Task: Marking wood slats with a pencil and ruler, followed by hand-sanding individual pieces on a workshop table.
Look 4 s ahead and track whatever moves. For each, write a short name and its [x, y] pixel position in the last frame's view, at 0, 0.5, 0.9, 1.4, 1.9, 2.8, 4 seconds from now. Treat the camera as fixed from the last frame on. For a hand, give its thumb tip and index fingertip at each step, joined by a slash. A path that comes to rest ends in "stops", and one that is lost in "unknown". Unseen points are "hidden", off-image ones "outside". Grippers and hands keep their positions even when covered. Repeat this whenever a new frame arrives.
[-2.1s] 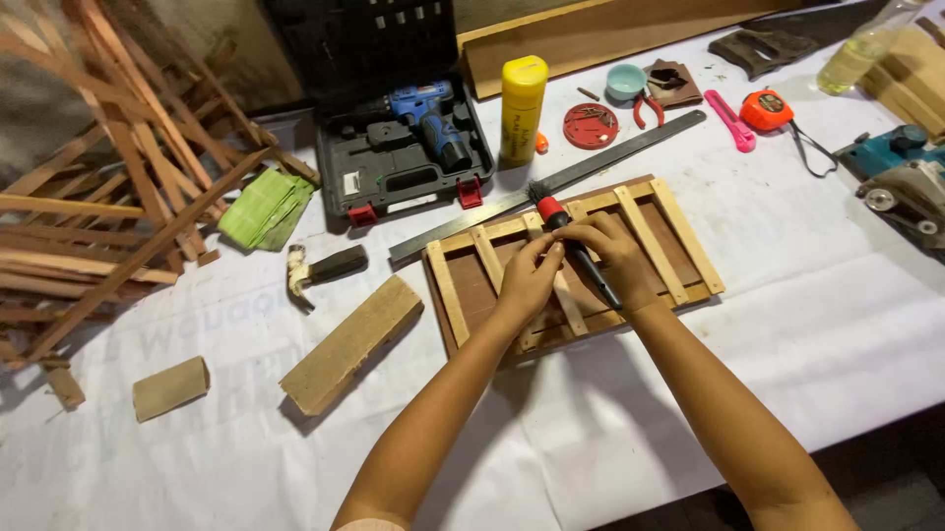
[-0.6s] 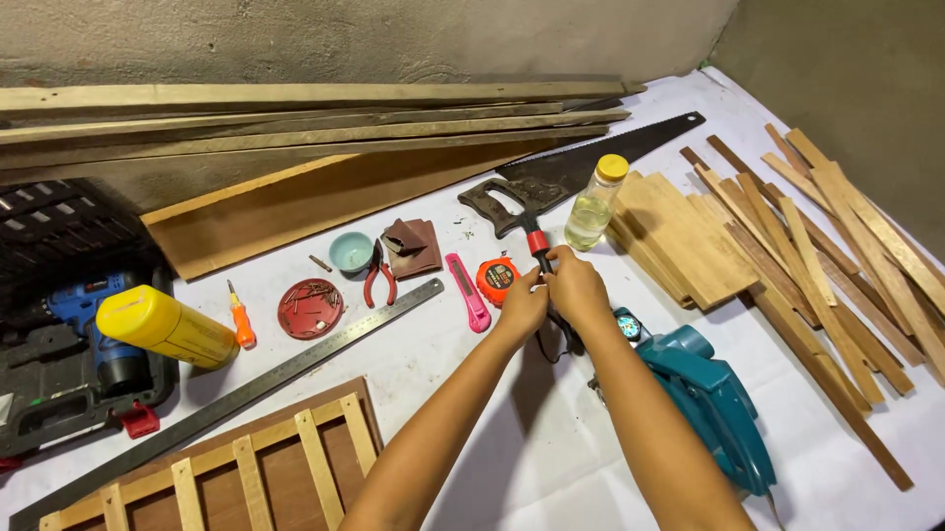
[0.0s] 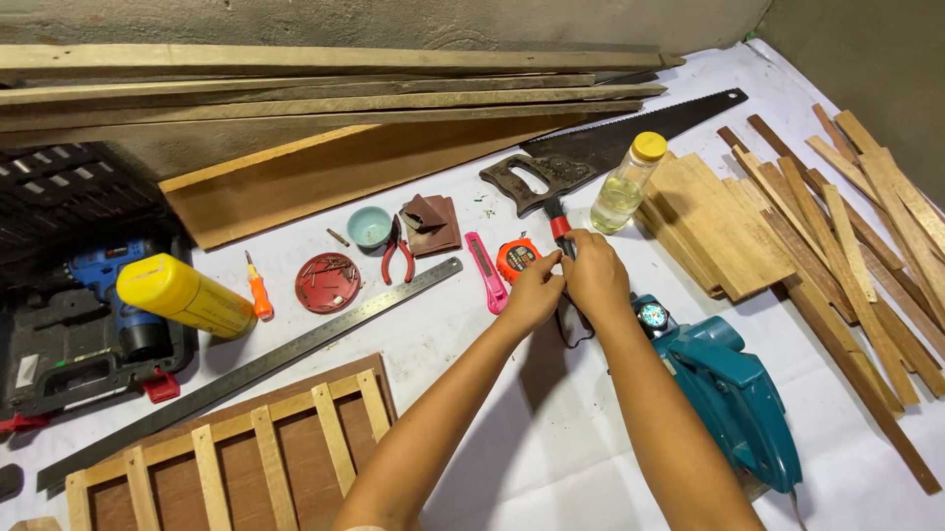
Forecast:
black brush with red collar: [569, 258] [591, 271] [591, 271] [591, 271] [591, 271] hidden hidden
ladder-like wooden slat frame: [236, 472] [236, 472] [236, 472] [272, 518] [262, 514] outside outside
left hand: [560, 275]/[563, 251] [503, 345]/[505, 311] [377, 443]/[382, 407] [234, 506]/[218, 467] [204, 521]/[173, 459] outside outside
right hand: [565, 258]/[572, 234] [503, 328]/[503, 310] [381, 433]/[391, 395] [282, 495]/[291, 453] [292, 476]/[304, 441] outside outside

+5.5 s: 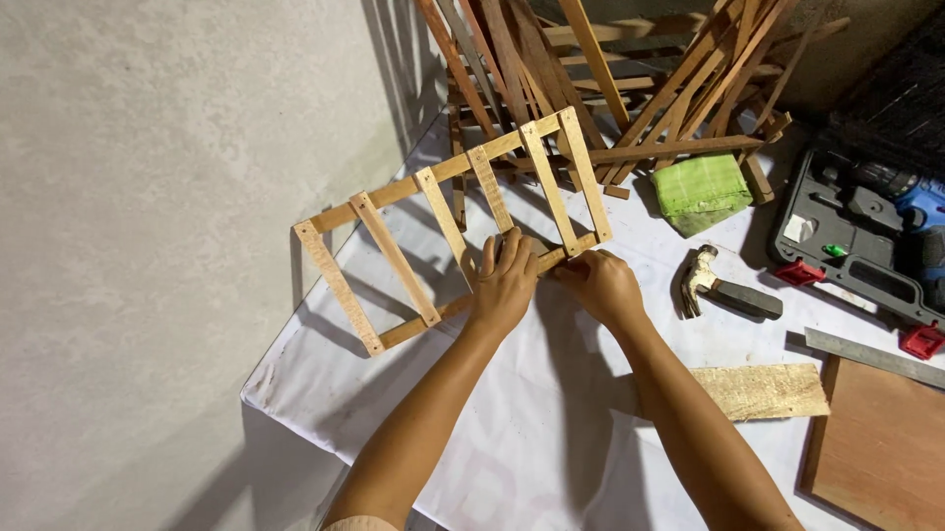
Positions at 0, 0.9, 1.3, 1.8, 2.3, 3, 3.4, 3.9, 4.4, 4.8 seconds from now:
folded tan sandpaper: hidden hidden [555, 287] [582, 300] [682, 328] [762, 348] [771, 347] [785, 345] stops
thick wooden block: [738, 392] [738, 392] [738, 392] [738, 392] [738, 392] [744, 390] [694, 361] [635, 329] [687, 274] [709, 240]
left hand: [530, 269]/[528, 255] [524, 272]/[529, 254] [528, 267]/[531, 253] [526, 276]/[532, 260] [649, 321]/[659, 304] [717, 421]/[726, 356] [661, 385]/[671, 328] [603, 354]/[608, 295] [662, 303]/[669, 250] [683, 268]/[690, 218]
right hand: [559, 274]/[571, 264] [545, 284]/[567, 266] [559, 279]/[569, 271] [610, 293]/[607, 290] [707, 311]/[710, 300] [733, 407]/[737, 352] [696, 391]/[683, 327] [645, 360]/[630, 297] [733, 313]/[746, 239] [730, 306]/[743, 270]

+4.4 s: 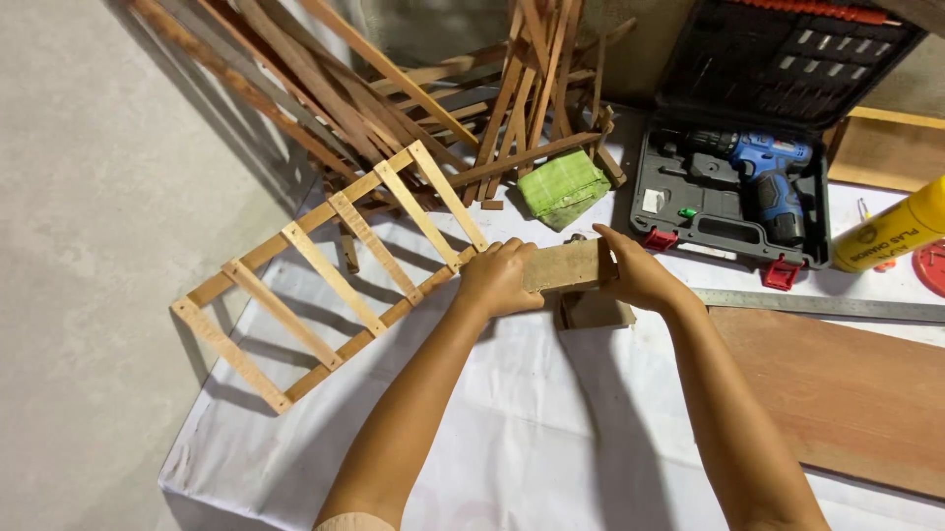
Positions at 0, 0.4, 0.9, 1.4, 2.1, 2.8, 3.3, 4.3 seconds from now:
folded tan sandpaper: [596, 310] [596, 310] [596, 310] [596, 310] [592, 378] [633, 380] [770, 408] outside
thick wooden block: [546, 268] [559, 238] [564, 248] [582, 253] stops
claw hammer with black handle: [597, 273] [590, 269] [598, 305] [597, 328] stops
left hand: [535, 300]/[532, 250] [548, 263]/[545, 216] [566, 272]/[566, 223] [573, 274]/[591, 235] [583, 350]/[605, 306] [584, 343]/[592, 323] [720, 374]/[723, 340] outside
right hand: [603, 292]/[594, 223] [604, 285]/[608, 250] [613, 325]/[605, 292] [619, 273]/[619, 259] [594, 376]/[592, 344] [631, 363]/[639, 356] [760, 398]/[758, 377] outside

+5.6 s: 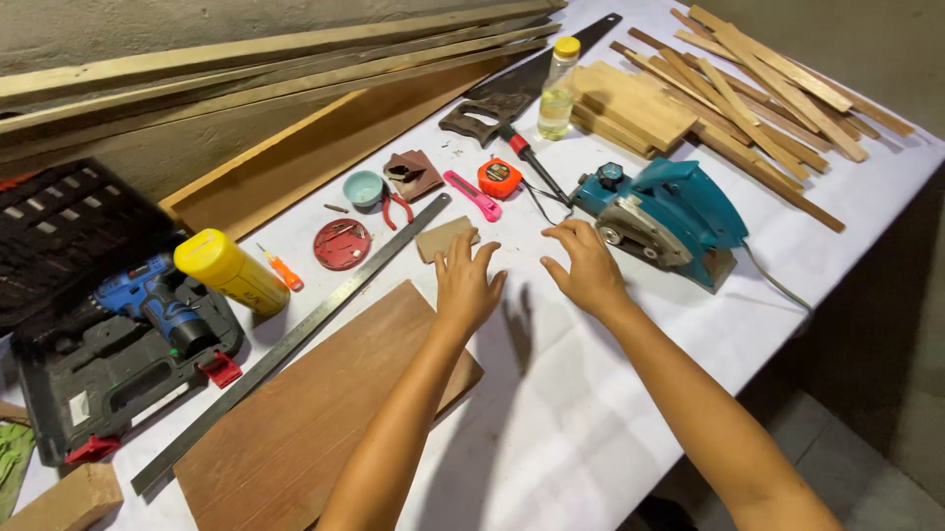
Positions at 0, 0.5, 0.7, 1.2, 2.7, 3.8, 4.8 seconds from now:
light wooden slat: hidden hidden hidden hidden hidden [735, 101] [743, 78]
thin pale wooden slat: [750, 118] [750, 118] [750, 118] [750, 118] [781, 75] [872, 20] [872, 20]
left hand: [504, 275]/[495, 246] [681, 187]/[685, 152] [735, 179]/[741, 146] [759, 170]/[760, 138] [751, 111]/[733, 89] [740, 119]/[725, 98] [725, 109]/[704, 96]
right hand: [543, 261]/[545, 234] [713, 190]/[726, 157] [776, 174]/[792, 137] [811, 155]/[825, 120] [758, 119]/[748, 97] [761, 100]/[754, 85] [750, 104]/[733, 89]

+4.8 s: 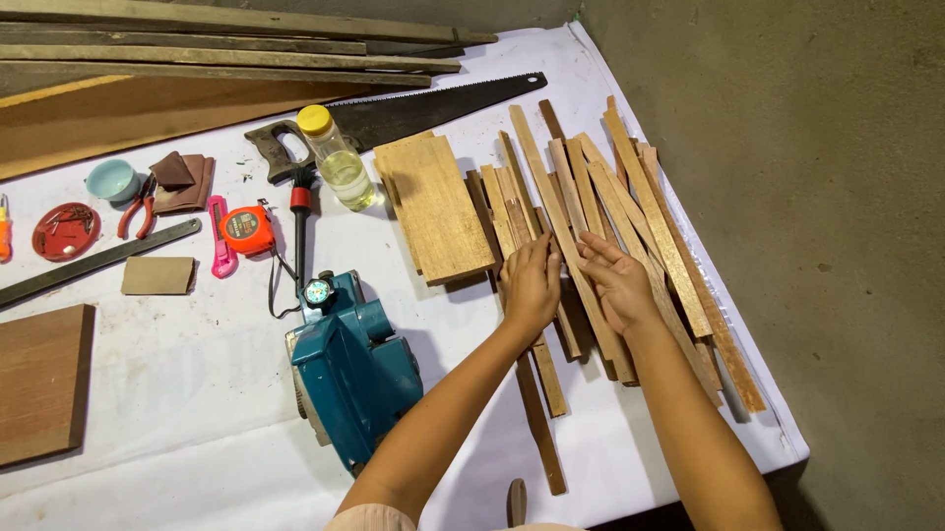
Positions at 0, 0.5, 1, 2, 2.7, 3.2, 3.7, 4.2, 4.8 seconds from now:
light wooden slat: [527, 207] [527, 207] [527, 207] [548, 217] [553, 211] [544, 215] [547, 216] [572, 235] [524, 285]
light wooden slat: [567, 236] [568, 220] [573, 217] [579, 260] stops
left hand: [555, 256]/[547, 231] [577, 230]/[573, 228] [586, 225]/[575, 224] [532, 243]/[532, 217] [548, 216]/[542, 207] [553, 221]/[544, 207] [572, 238]/[563, 242] [581, 257]/[603, 222] [560, 266]/[559, 256]
right hand: [581, 262]/[582, 234] [580, 262]/[568, 251] [591, 255]/[576, 254] [559, 272]/[568, 264] [584, 258]/[571, 259] [574, 271]/[565, 272] [587, 267]/[592, 238] [612, 256]/[610, 227] [581, 273]/[576, 253]

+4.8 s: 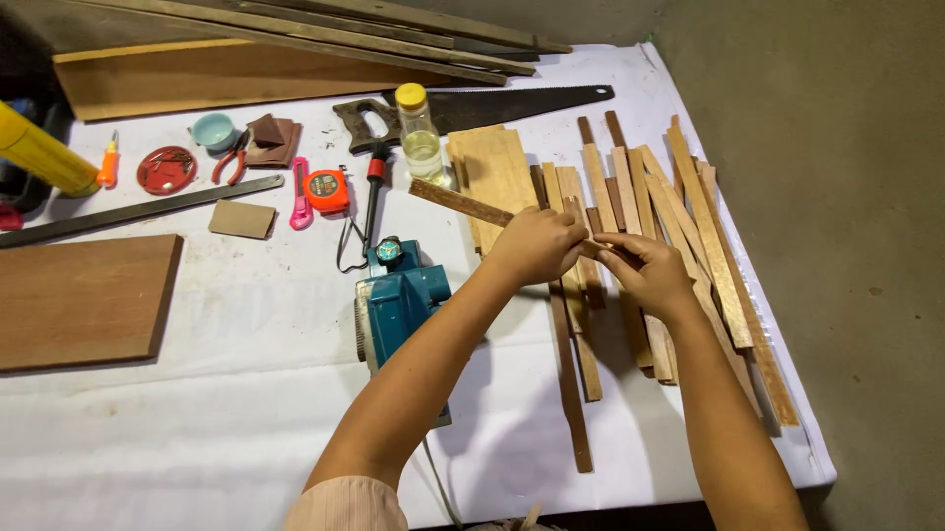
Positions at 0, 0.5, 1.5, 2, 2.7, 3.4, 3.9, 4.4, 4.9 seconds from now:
folded tan sandpaper: [242, 220] [242, 220] [242, 220] [242, 220] [242, 220] [242, 220] [196, 245] [240, 238] [211, 240]
light wooden slat: [539, 232] [408, 241] [176, 297] [129, 316] [66, 325] [44, 337] stops
left hand: [580, 246]/[582, 237] [470, 258]/[458, 237] [226, 303]/[219, 286] [164, 318]/[163, 304] [85, 334]/[94, 313] [98, 317]/[97, 294] [221, 245]/[216, 218] [264, 236]/[260, 219] [243, 230]/[244, 221]
right hand: [600, 256]/[599, 236] [496, 266]/[494, 238] [253, 301]/[247, 279] [198, 315]/[192, 295] [121, 328]/[116, 310] [124, 318]/[122, 291] [235, 247]/[231, 220] [263, 234]/[260, 209] [241, 232]/[236, 212]

